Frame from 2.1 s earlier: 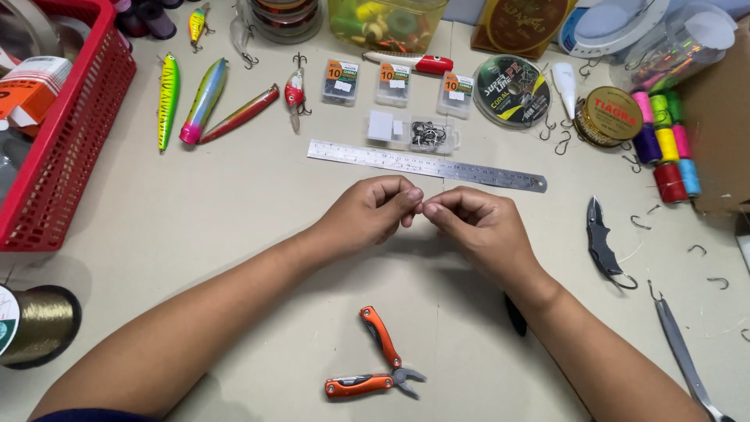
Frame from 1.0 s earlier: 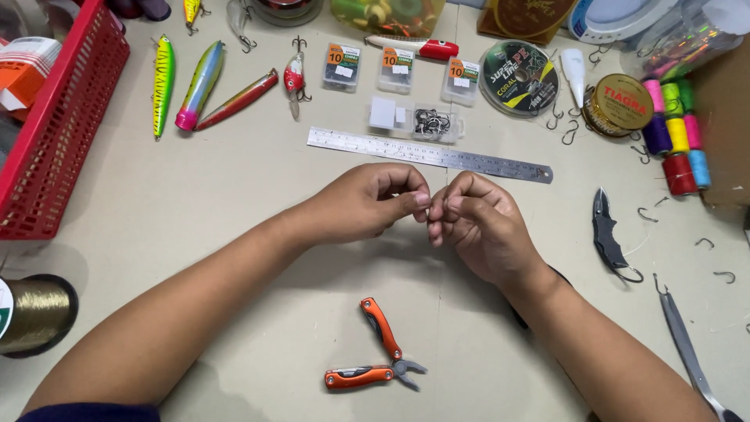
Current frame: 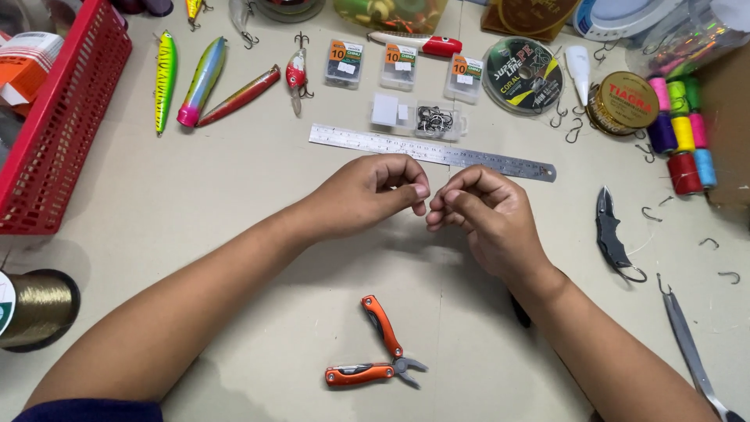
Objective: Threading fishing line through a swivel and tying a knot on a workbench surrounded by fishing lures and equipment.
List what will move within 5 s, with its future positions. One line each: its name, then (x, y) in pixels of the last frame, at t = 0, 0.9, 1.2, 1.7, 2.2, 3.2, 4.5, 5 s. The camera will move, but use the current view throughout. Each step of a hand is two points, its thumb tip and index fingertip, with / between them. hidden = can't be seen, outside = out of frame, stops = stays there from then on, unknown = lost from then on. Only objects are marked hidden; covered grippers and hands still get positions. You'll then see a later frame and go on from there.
left hand: (423, 189)/(426, 196) (425, 204)/(428, 205) (424, 190)/(426, 196) (418, 187)/(423, 192) (416, 185)/(421, 191) (415, 184)/(421, 188) (415, 211)/(420, 202) (421, 203)/(433, 193)
right hand: (446, 193)/(444, 193) (446, 194)/(440, 193) (438, 195)/(431, 186) (439, 191)/(435, 184) (439, 193)/(435, 190) (445, 199)/(430, 190) (437, 192)/(431, 199) (445, 187)/(437, 191)

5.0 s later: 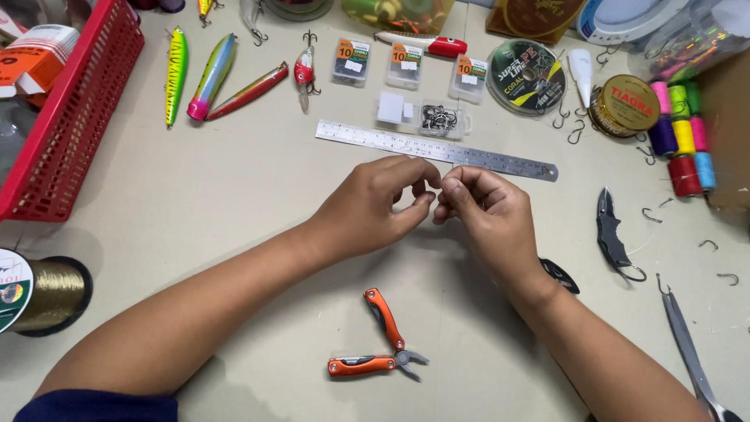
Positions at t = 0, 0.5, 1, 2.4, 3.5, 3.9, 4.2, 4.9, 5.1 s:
thin clear fishing line: (438, 191) (434, 188) (433, 183) (440, 186) (434, 193) (433, 195) (429, 196) (424, 202) (425, 202)
left hand: (425, 196)/(438, 186) (423, 188)/(428, 194) (415, 180)/(420, 185) (427, 190)/(439, 174) (423, 189)/(425, 198) (423, 189)/(422, 202) (424, 180)/(423, 196) (428, 178)/(421, 198) (430, 181)/(419, 202)
right hand: (449, 181)/(441, 186) (443, 183)/(435, 188) (445, 185)/(440, 180) (446, 184)/(439, 185) (441, 187)/(434, 190) (442, 192)/(435, 192) stops

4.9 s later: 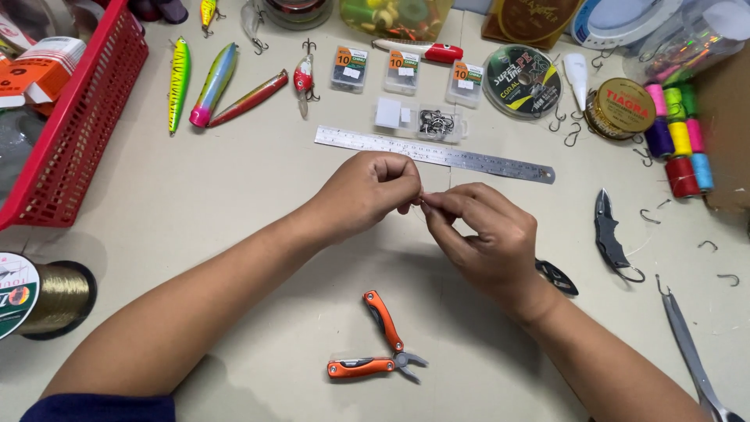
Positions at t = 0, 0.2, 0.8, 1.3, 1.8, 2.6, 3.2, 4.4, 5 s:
thin clear fishing line: (422, 205) (422, 205) (422, 211) (429, 199) (434, 195) (444, 197) (445, 190) (437, 177) (433, 186)
small metal swivel: (421, 199) (422, 199) (423, 202) (429, 195) (432, 191) (444, 192) hidden hidden hidden
left hand: (425, 182)/(418, 202) (427, 185)/(417, 205) (426, 188)/(416, 208) (421, 184)/(422, 200) (424, 180)/(427, 191) (432, 196)/(437, 195) (424, 196)/(442, 190) (427, 182)/(432, 188) (424, 182)/(430, 191)
right hand: (432, 197)/(428, 194) (436, 197)/(428, 193) (442, 200)/(429, 201) (438, 194)/(434, 194) (445, 190)/(442, 192) (453, 187)/(445, 192) (456, 186)/(448, 191) (448, 186)/(442, 168) (438, 190)/(439, 180)

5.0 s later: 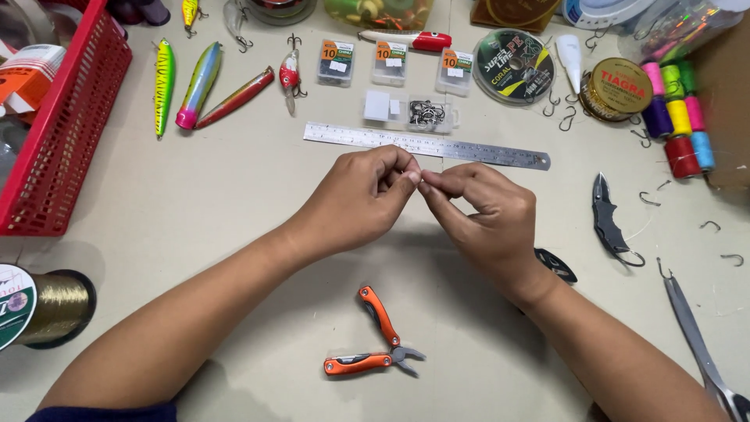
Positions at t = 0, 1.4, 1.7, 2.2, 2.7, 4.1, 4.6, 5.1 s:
left hand: (409, 174)/(417, 183) (409, 182)/(423, 181) (410, 183)/(421, 184) (411, 188)/(428, 187) (411, 173)/(416, 175) (413, 196)/(417, 192) (415, 190)/(420, 183) (416, 179)/(431, 180)
right hand: (424, 181)/(425, 171) (433, 189)/(420, 191) (433, 190)/(422, 195) (430, 184)/(420, 189) (428, 185)/(429, 171) (438, 175)/(429, 181) (442, 175)/(438, 172) (439, 180)/(430, 180)

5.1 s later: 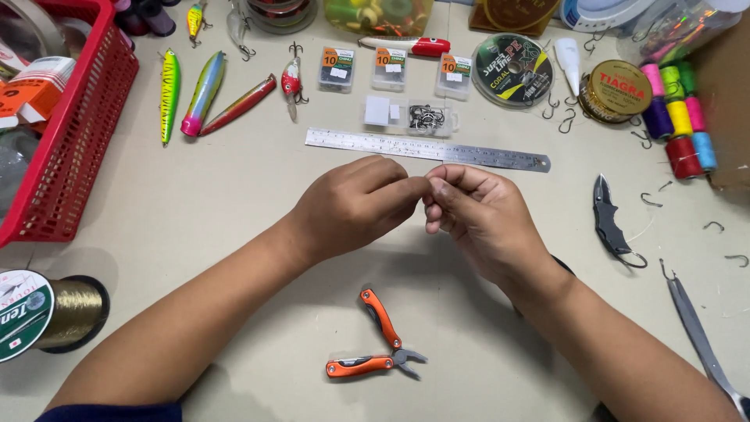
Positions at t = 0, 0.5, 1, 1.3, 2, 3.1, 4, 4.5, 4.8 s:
thin clear fishing line: (428, 185) (414, 192) (412, 196) (420, 197) (429, 190) (416, 191) (422, 199) (416, 204) (418, 207)
left hand: (412, 183)/(426, 185) (397, 186)/(402, 194) (402, 192)/(406, 205) (410, 195)/(409, 205) (419, 188)/(423, 183) (408, 187)/(412, 193) (416, 195)/(414, 198) (413, 202)/(411, 203) (416, 207)/(414, 204)
right hand: (436, 185)/(427, 184) (427, 201)/(423, 186) (420, 198)/(415, 201) (429, 196)/(422, 198) (441, 188)/(433, 188) (422, 195)/(415, 195) (422, 201)/(412, 201) (422, 201)/(412, 203) (416, 205)/(407, 205)

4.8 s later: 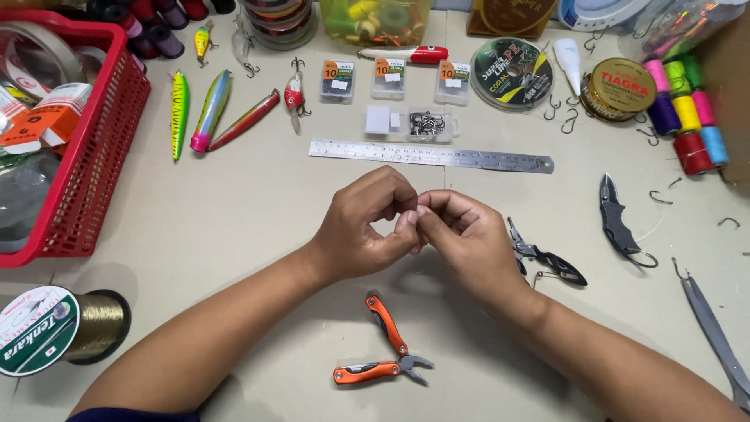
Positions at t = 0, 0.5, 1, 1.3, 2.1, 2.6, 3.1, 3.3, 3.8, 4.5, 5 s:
thin clear fishing line: (417, 212) (411, 203) (412, 204) (408, 205) (407, 213) (405, 212) (403, 207) (404, 205) (407, 210) (413, 202) (423, 191)
small metal swivel: hidden hidden hidden hidden (403, 204) (405, 205) (402, 203) (404, 202) (407, 207) (413, 199) (423, 188)
left hand: (414, 212)/(413, 209) (402, 190)/(406, 193) (405, 195)/(406, 195) (403, 194)/(403, 193) (392, 194)/(404, 183) (394, 204)/(393, 193) (394, 200)/(392, 195) (396, 200)/(390, 199) (398, 204)/(390, 205) (408, 200)/(391, 201) (416, 194)/(422, 179)
right hand: (416, 210)/(407, 211) (424, 202)/(409, 202) (423, 203)/(411, 202) (418, 203)/(411, 208) (413, 207)/(409, 208) (414, 209)/(409, 205) (411, 205)/(408, 202) (411, 204)/(409, 197) (415, 204)/(411, 206) (421, 198)/(415, 196) (429, 187)/(427, 188)

